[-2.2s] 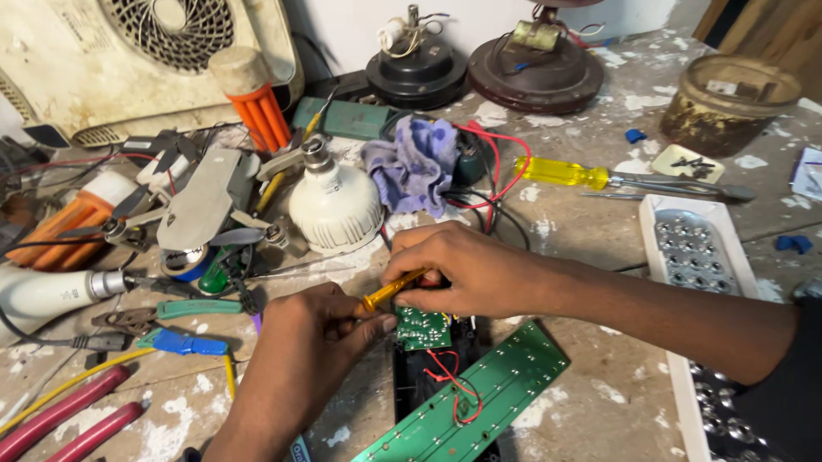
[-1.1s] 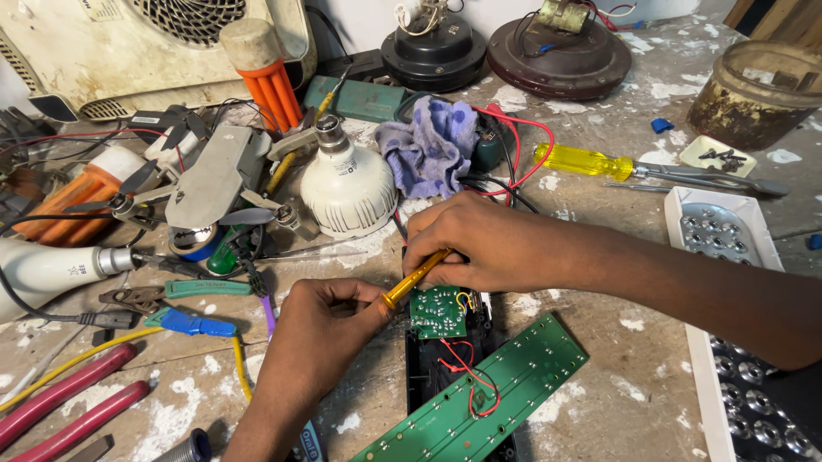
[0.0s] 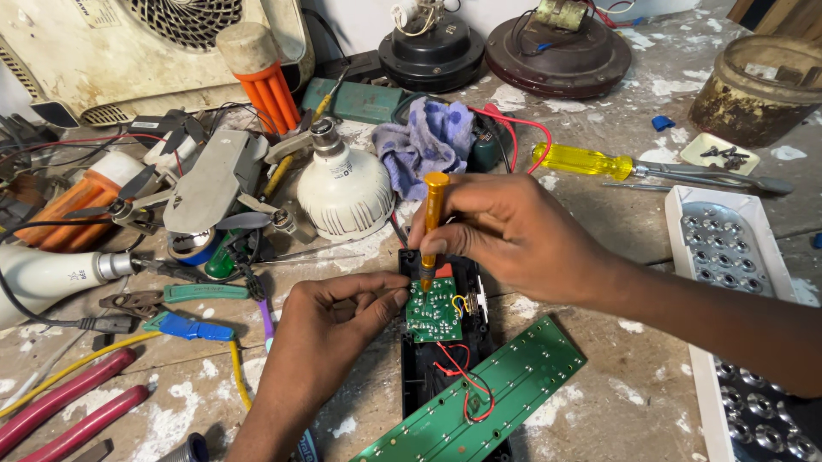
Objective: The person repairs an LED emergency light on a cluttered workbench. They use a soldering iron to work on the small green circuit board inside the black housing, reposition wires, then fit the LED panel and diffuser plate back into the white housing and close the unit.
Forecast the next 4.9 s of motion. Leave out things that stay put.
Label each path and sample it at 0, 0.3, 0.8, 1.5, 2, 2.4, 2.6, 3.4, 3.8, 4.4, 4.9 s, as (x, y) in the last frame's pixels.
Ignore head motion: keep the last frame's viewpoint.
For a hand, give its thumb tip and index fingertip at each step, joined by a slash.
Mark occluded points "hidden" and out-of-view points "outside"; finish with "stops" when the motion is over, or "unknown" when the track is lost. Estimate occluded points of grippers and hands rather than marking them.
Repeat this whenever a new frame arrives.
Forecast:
small orange-gold precision screwdriver: (432, 231) (438, 236) (435, 242) (402, 235) (414, 227) (410, 237) (421, 226) (407, 224) (395, 227) (405, 222) (381, 233)
left hand: (398, 304)/(404, 289) (396, 304)/(405, 286) (398, 302)/(406, 285) (394, 303)/(405, 281) (397, 300)/(407, 284) (397, 301)/(407, 279) (397, 298)/(407, 278) (406, 288)/(402, 273) (402, 292)/(400, 270) (405, 276)/(406, 264) (410, 277)/(406, 255)
right hand: (429, 246)/(417, 244) (428, 255)/(431, 242) (425, 265)/(428, 252) (405, 261)/(402, 229) (398, 258)/(408, 230) (398, 276)/(399, 267) (405, 264)/(413, 256) (402, 260)/(398, 260) (393, 248)/(389, 233) (396, 250)/(384, 250) (387, 257)/(370, 241)

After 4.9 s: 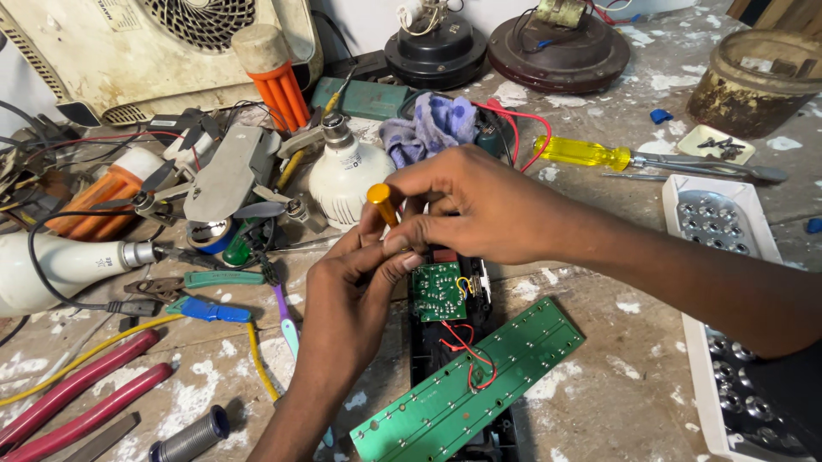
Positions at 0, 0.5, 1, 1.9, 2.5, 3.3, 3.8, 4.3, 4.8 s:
small orange-gold precision screwdriver: (389, 217) (391, 219) (383, 215) (377, 218) (377, 216) (394, 218) (399, 220) (406, 215) (422, 206)
left hand: (417, 262)/(412, 241) (416, 263)/(424, 245) (395, 258)/(390, 224) (407, 255)/(418, 252) (399, 255)/(409, 234) (406, 261)/(420, 241) (415, 262)/(410, 237) (411, 257)/(423, 241) (423, 301)/(405, 251)
right hand: (395, 239)/(379, 224) (398, 242)/(380, 230) (372, 246)/(394, 226) (385, 232)/(376, 228) (389, 233)/(370, 219) (399, 232)/(392, 231) (401, 227)/(400, 214) (403, 228)/(415, 222) (415, 246)/(417, 207)

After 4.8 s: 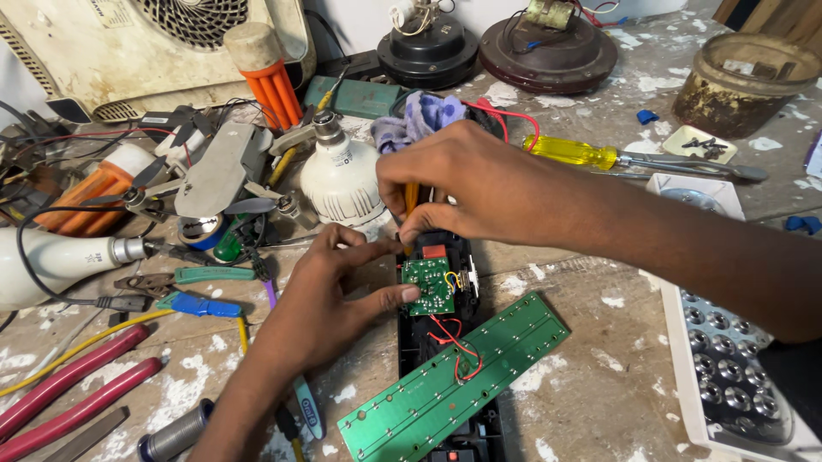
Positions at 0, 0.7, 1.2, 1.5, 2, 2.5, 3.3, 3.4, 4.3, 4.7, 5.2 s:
small orange-gold precision screwdriver: (411, 201) (426, 219) (437, 232) (444, 240) (504, 353) (509, 291) (453, 191) (453, 168) (448, 162) (488, 187) (484, 217)
long green and orange LED board: (456, 380) (456, 380) (456, 380) (456, 380) (450, 386) (448, 333) (424, 302) (429, 291) (428, 329) (391, 323) (404, 338)
left hand: (413, 296)/(396, 247) (400, 304)/(379, 306) (402, 304)/(404, 263) (400, 305)/(406, 259) (401, 305)/(405, 258) (417, 306)/(433, 295) (386, 307)/(393, 256) (394, 287)/(404, 253) (401, 333)/(420, 289) (362, 363)/(388, 303) (388, 361)/(407, 305)
right hand: (404, 241)/(406, 202) (395, 244)/(416, 233) (430, 231)/(441, 222) (459, 287)/(455, 235) (539, 378)/(498, 321) (539, 337)/(499, 299) (486, 175)/(486, 215) (484, 160)/(484, 211) (475, 183)/(464, 208) (480, 230)/(484, 226) (462, 274)/(493, 249)

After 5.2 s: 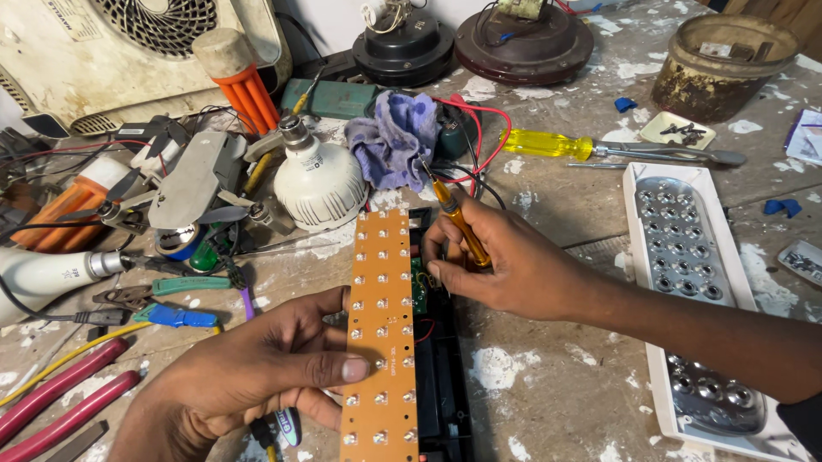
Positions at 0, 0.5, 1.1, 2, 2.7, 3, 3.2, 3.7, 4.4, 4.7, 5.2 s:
small orange-gold precision screwdriver: (455, 216) (456, 218) (466, 192) (478, 176) (465, 217) (455, 245) (443, 274) (443, 295) (449, 213) (446, 214) (456, 157)
long green and orange LED board: (380, 340) (394, 341) (385, 326) (338, 320) (343, 322) (345, 321) (347, 322) (351, 322) (395, 334) (413, 354) (431, 346)
left hand: (359, 365)/(383, 307) (373, 366)/(391, 308) (358, 388)/(390, 304) (315, 346)/(347, 283) (314, 350)/(353, 280) (319, 354)/(357, 281) (322, 346)/(360, 281) (326, 346)/(360, 279) (369, 365)/(400, 304) (383, 411)/(423, 340) (410, 398)/(441, 347)
right hand: (435, 274)/(465, 247) (434, 266)/(464, 247) (443, 217)/(451, 218) (468, 185)/(461, 207) (445, 243)/(444, 229) (435, 263)/(419, 247) (437, 300)/(413, 273) (439, 326)/(413, 291) (436, 250)/(418, 199) (437, 258)/(422, 204) (459, 202)/(454, 188)

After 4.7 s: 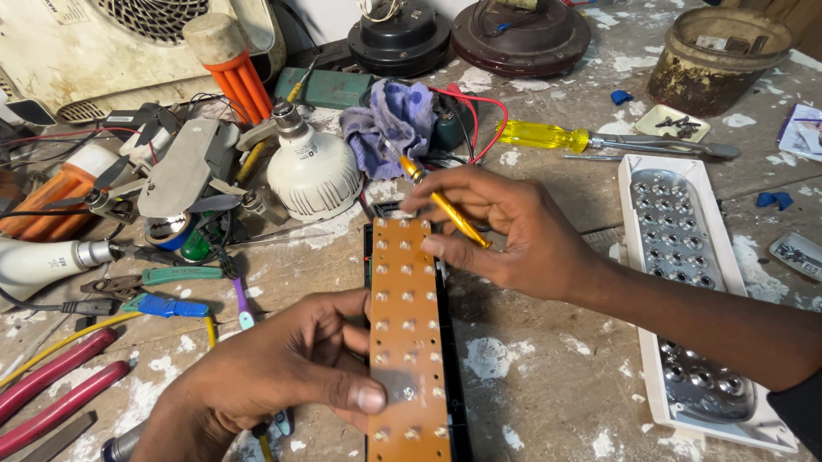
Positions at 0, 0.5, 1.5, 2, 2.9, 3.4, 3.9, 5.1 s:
small orange-gold precision screwdriver: (442, 203) (453, 146) (720, 142) (664, 176) (513, 218) (498, 229) (501, 234) (530, 229)
long green and orange LED board: (407, 344) (426, 336) (458, 319) (460, 317) (449, 314) (477, 339) (482, 337) (506, 333)
white light cover with silver reflector plate: (686, 282) (686, 282) (674, 277) (645, 304) (537, 342) stops
black light housing with small circuit board: (443, 334) (443, 334) (443, 334) (443, 334) (443, 334) (443, 334) (409, 348) (435, 345)
left hand: (377, 400)/(417, 330) (404, 387)/(435, 336) (437, 346)/(434, 308) (442, 346)/(436, 313) (427, 336)/(424, 302) (452, 347)/(455, 314) (378, 306)/(364, 327) (413, 287)/(380, 272)
right hand: (432, 248)/(417, 193) (455, 191)/(450, 177) (634, 235)/(697, 207) (592, 272)/(642, 220) (482, 320)/(477, 217) (435, 284)/(452, 255) (465, 281)/(449, 266) (510, 285)/(512, 238)

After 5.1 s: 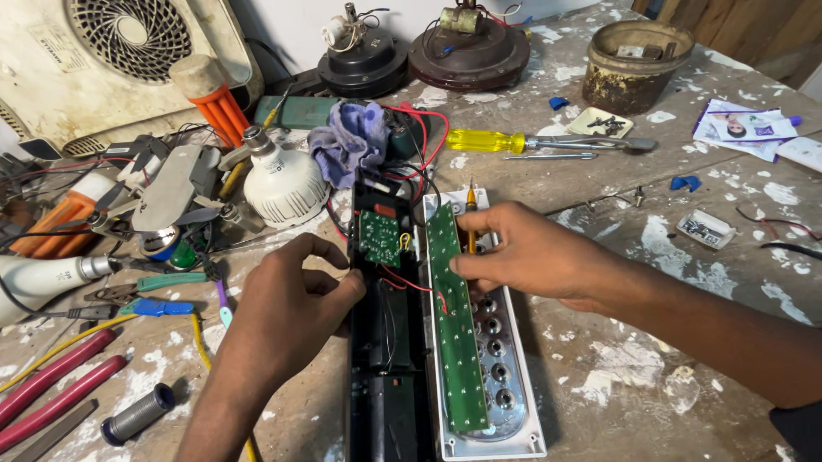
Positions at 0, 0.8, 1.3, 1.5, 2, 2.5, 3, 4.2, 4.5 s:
small orange-gold precision screwdriver: (471, 222) (494, 227) (482, 227) (473, 221) (445, 200) (499, 171) (500, 177) (501, 163) (503, 162)
long green and orange LED board: (456, 314) (465, 323) (458, 326) (452, 318) (432, 323) (354, 337) (366, 330) (375, 338) (375, 337)
left hand: (362, 274)/(338, 265) (366, 290)/(347, 273) (353, 303)/(333, 289) (361, 298)/(326, 268) (435, 319)/(422, 274) (332, 337)/(327, 304) (335, 345)/(338, 308) (361, 333)/(348, 315) (357, 330)/(349, 316)
right hand: (452, 270)/(461, 232) (475, 289)/(463, 215) (462, 286)/(455, 217) (454, 285)/(439, 211) (414, 265)/(411, 194) (467, 215)/(475, 173) (484, 215)/(487, 189) (481, 193)/(474, 183) (486, 191)/(478, 183)

